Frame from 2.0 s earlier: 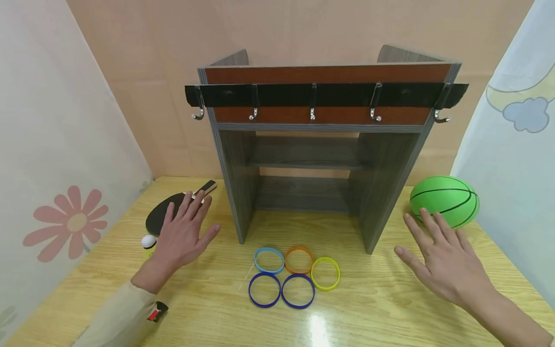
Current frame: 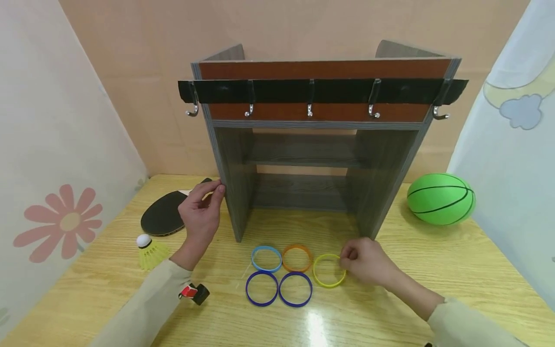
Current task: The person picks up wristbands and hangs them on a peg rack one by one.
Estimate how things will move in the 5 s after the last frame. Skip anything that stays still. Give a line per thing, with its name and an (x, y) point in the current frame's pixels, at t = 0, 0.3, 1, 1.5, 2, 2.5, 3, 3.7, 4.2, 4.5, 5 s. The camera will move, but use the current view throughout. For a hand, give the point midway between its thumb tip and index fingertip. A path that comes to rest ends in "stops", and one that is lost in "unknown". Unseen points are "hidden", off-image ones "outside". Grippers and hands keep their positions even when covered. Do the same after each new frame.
yellow wristband: (329, 270) (333, 268) (286, 201) (234, 168) (199, 129) (206, 131) (198, 133) stops
right hand: (348, 266) (354, 265) (313, 209) (262, 178) (225, 145) (229, 144) (248, 162) (299, 231) (316, 256) (316, 259) (313, 261)

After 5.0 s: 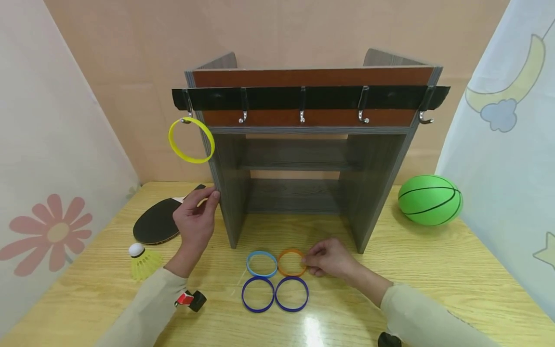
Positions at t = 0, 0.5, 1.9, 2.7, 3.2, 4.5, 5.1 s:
orange wristband: (292, 263) (293, 263) (301, 231) (291, 199) (266, 181) (252, 139) (248, 142)
right hand: (308, 264) (309, 265) (324, 241) (314, 215) (293, 197) (275, 158) (285, 178)

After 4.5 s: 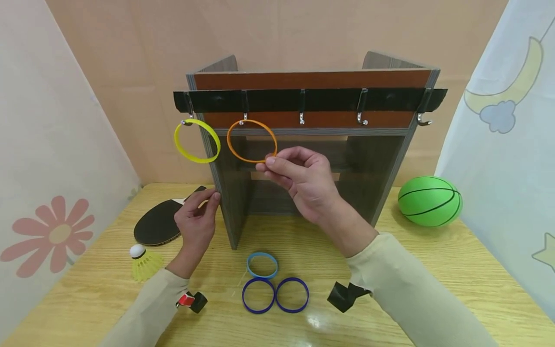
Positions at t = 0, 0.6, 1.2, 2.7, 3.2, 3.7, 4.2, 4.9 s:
dark blue wristband: (291, 295) (291, 295) (291, 295) (292, 295) (293, 295) (296, 293) (302, 282) (308, 225)
right hand: (275, 159) (285, 179) (306, 232) (306, 289) (308, 289) (314, 288) (326, 282) (333, 243)

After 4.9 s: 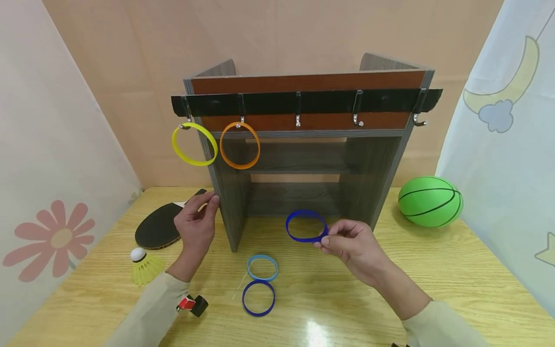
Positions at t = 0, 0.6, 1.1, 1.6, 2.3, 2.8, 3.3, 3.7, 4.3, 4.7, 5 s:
dark blue wristband: (306, 227) (306, 186) (304, 141) (301, 138) (296, 145) stops
right hand: (331, 244) (325, 210) (321, 167) (317, 162) (310, 167) (300, 197) (277, 269) (276, 294) (274, 298) stops

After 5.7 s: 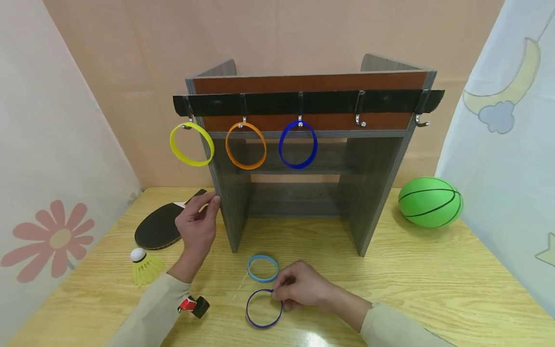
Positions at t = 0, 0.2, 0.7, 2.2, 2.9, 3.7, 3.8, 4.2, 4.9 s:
dark blue wristband: (264, 308) (268, 307) (285, 282) (343, 181) (360, 140) (354, 143) stops
right hand: (277, 300) (281, 298) (307, 288) (365, 202) (381, 163) (372, 162) (372, 163) (363, 180) (303, 241)

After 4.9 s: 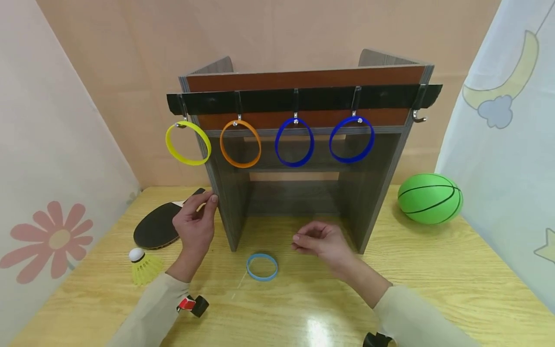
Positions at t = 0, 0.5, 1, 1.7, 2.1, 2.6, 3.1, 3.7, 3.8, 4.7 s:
light blue wristband: (262, 267) (262, 267) (263, 268) (262, 268) (263, 270) (274, 272) (297, 258) (340, 208) (349, 203) (430, 138)
right hand: (301, 240) (285, 262) (279, 270) (277, 271) (280, 271) (292, 271) (320, 263) (365, 226) (374, 221) (440, 166)

